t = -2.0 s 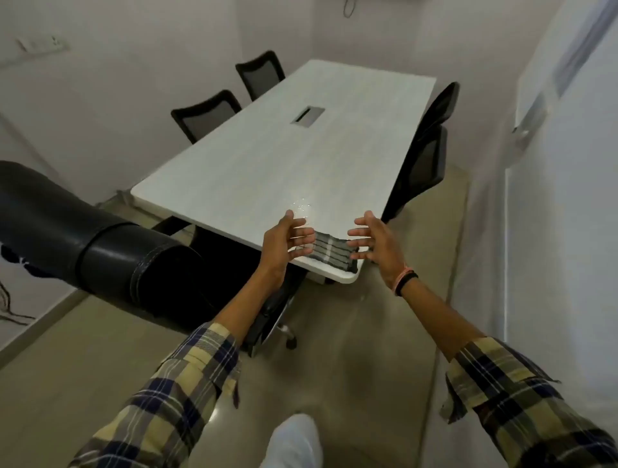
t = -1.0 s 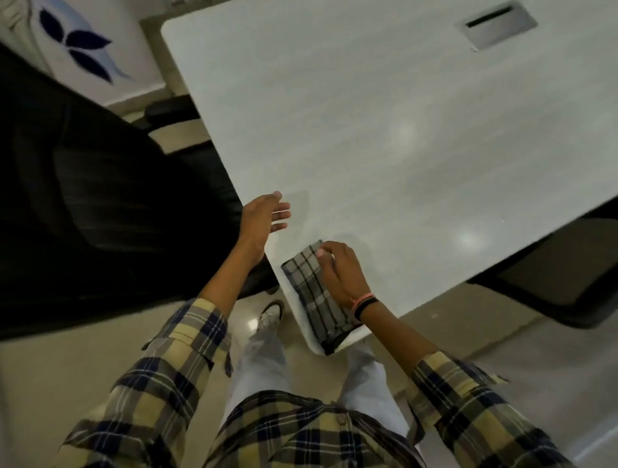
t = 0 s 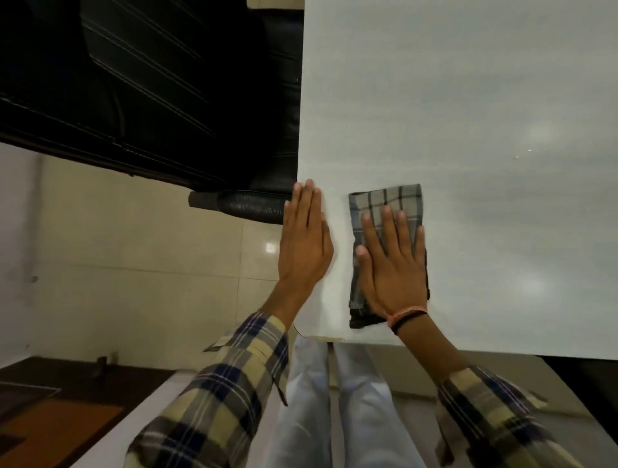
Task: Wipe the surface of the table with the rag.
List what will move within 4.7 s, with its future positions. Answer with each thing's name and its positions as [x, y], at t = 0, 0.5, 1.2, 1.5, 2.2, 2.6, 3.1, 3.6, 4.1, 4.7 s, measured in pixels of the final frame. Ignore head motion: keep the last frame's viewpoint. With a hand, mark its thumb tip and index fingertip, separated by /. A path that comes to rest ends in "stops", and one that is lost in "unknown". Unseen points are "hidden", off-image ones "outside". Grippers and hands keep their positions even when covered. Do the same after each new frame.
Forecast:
folded grey checked rag: [388, 254] [386, 279] [443, 241] [373, 277] [450, 257] [360, 250] [318, 212] [352, 236] [453, 259] [515, 257]
left hand: [318, 218]/[311, 190] [315, 219]/[312, 189] [312, 218]/[313, 188] [314, 218]/[314, 190] [311, 217]/[313, 190] [309, 211]/[301, 187] [302, 174]/[296, 147] [327, 173]/[321, 147] [389, 230]/[379, 203] [480, 235]/[472, 201]
right hand: [364, 252]/[374, 216] [362, 277]/[369, 241] [420, 232]/[439, 201] [349, 282]/[358, 245] [426, 250]/[444, 219] [335, 248]/[344, 213] [288, 216]/[304, 174] [325, 230]/[339, 195] [436, 252]/[457, 220] [522, 256]/[543, 223]

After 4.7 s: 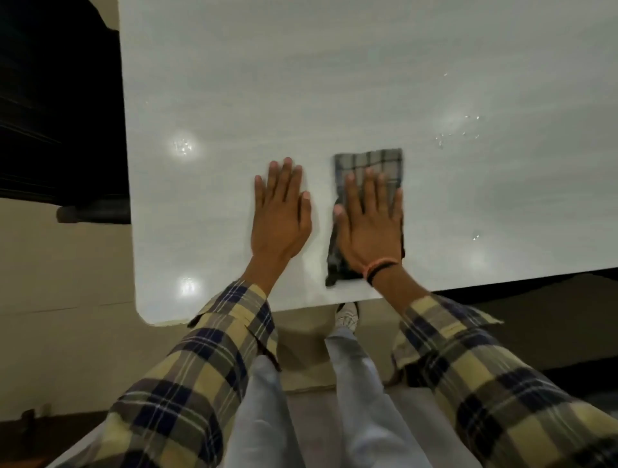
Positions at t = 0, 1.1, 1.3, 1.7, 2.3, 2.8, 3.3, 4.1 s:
folded grey checked rag: [367, 215] [388, 234] [476, 156] [492, 223] [582, 175] [603, 172] [579, 205] [522, 169]
left hand: [304, 194]/[294, 165] [296, 194]/[290, 165] [296, 192]/[289, 162] [296, 192]/[288, 163] [442, 166]/[423, 143] stops
right hand: [342, 207]/[357, 174] [364, 237]/[364, 201] [453, 143]/[474, 123] [465, 214]/[475, 186] [557, 165]/[566, 136] [578, 167]/[579, 138] [553, 204]/[551, 173] [502, 162]/[510, 130]

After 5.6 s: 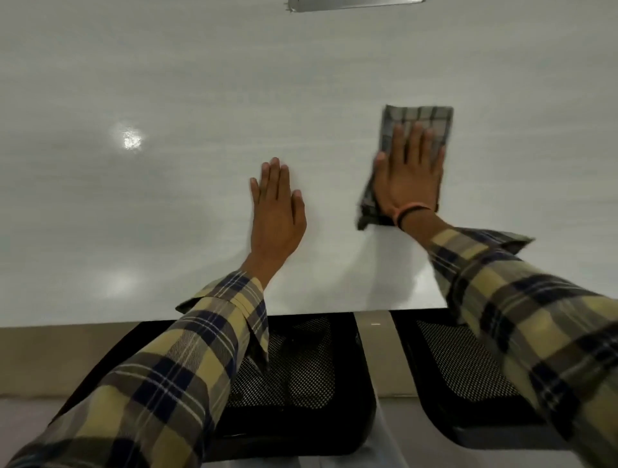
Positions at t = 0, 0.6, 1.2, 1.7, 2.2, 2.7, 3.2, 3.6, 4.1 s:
folded grey checked rag: [408, 167] [398, 188] [375, 236] [390, 208] [435, 192] [495, 147] [524, 162] [578, 214] [570, 225]
left hand: [293, 193]/[279, 168] [288, 190]/[277, 164] [287, 192]/[277, 167] [288, 193]/[277, 169] [352, 173]/[338, 152] [398, 176]/[379, 150] stops
right hand: [385, 153]/[405, 126] [372, 180]/[393, 151] [352, 236]/[361, 200] [367, 202]/[382, 169] [414, 185]/[422, 152] [475, 137]/[485, 106] [501, 153]/[518, 124] [553, 206]/[556, 176] [542, 218]/[549, 187]

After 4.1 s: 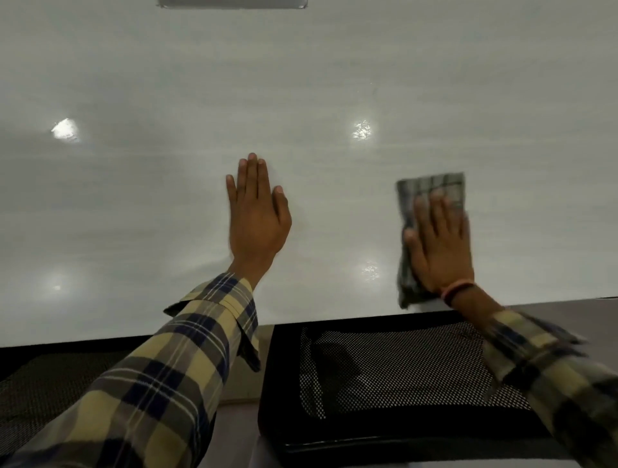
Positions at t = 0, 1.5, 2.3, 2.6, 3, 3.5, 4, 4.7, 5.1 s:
folded grey checked rag: [434, 238] [533, 208] [476, 218] [552, 215] [556, 246] [594, 246] [587, 229] outside [610, 250]
left hand: [273, 189]/[254, 161] [403, 187]/[391, 162] [400, 188]/[389, 163] [402, 188]/[390, 163] [401, 189]/[392, 162] [504, 166]/[488, 144] [504, 165]/[495, 137] stops
right hand: [409, 231]/[420, 200] [509, 202]/[515, 171] [454, 217]/[461, 182] [529, 204]/[540, 174] [531, 246]/[536, 212] [569, 244]/[572, 210] [565, 230]/[563, 198] [615, 197]/outside [589, 252]/[591, 219]

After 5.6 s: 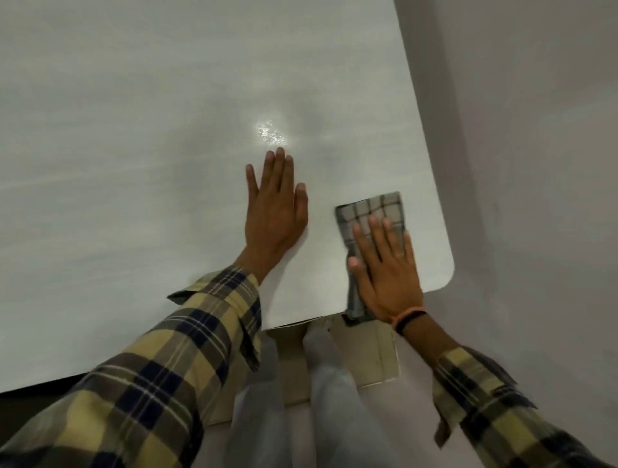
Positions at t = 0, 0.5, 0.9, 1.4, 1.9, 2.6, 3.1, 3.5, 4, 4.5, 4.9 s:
folded grey checked rag: [379, 256] [424, 247] [383, 250] [419, 255] [389, 105] [388, 108] [383, 73] [359, 24] [320, 77] [371, 53] [360, 60]
left hand: [298, 184]/[284, 156] [298, 184]/[282, 155] [301, 183]/[283, 154] [297, 185]/[285, 157] [282, 131]/[262, 104] [280, 131]/[259, 101] [281, 129]/[260, 99] [281, 130]/[261, 100] [276, 129]/[259, 101] stops
right hand: [355, 258]/[363, 222] [402, 250]/[408, 214] [357, 246]/[375, 212] [394, 259]/[408, 225] [363, 97]/[375, 67] [363, 102]/[373, 67] [356, 67]/[367, 32] [333, 12]/outside [303, 81]/[290, 56] [344, 42]/[352, 18] [336, 55]/[339, 25]

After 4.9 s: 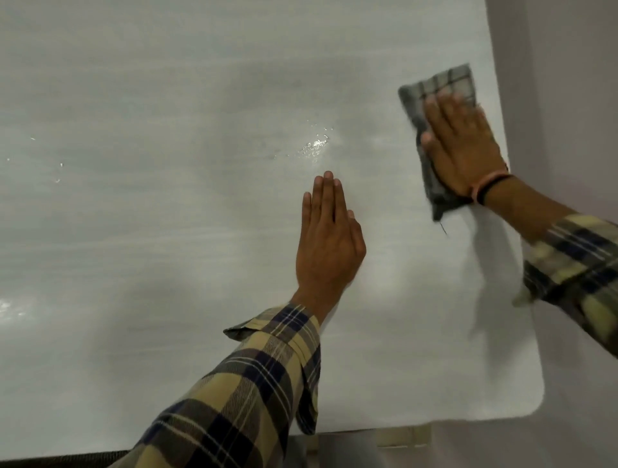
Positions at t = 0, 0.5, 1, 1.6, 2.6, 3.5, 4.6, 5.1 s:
folded grey checked rag: [451, 141] [431, 161] [336, 202] [313, 204] [159, 209] [241, 178] [112, 216] outside
left hand: [346, 215]/[331, 182] [273, 205]/[258, 177] [207, 192]/[183, 166] [202, 192]/[182, 166] [80, 230]/[73, 201] [80, 224]/[52, 193] [21, 218]/[29, 198] outside
right hand: [425, 135]/[430, 100] [402, 158]/[405, 123] [309, 208]/[303, 172] [290, 209]/[285, 173] [123, 203]/[134, 164] [211, 170]/[231, 137] [80, 214]/[89, 174] outside

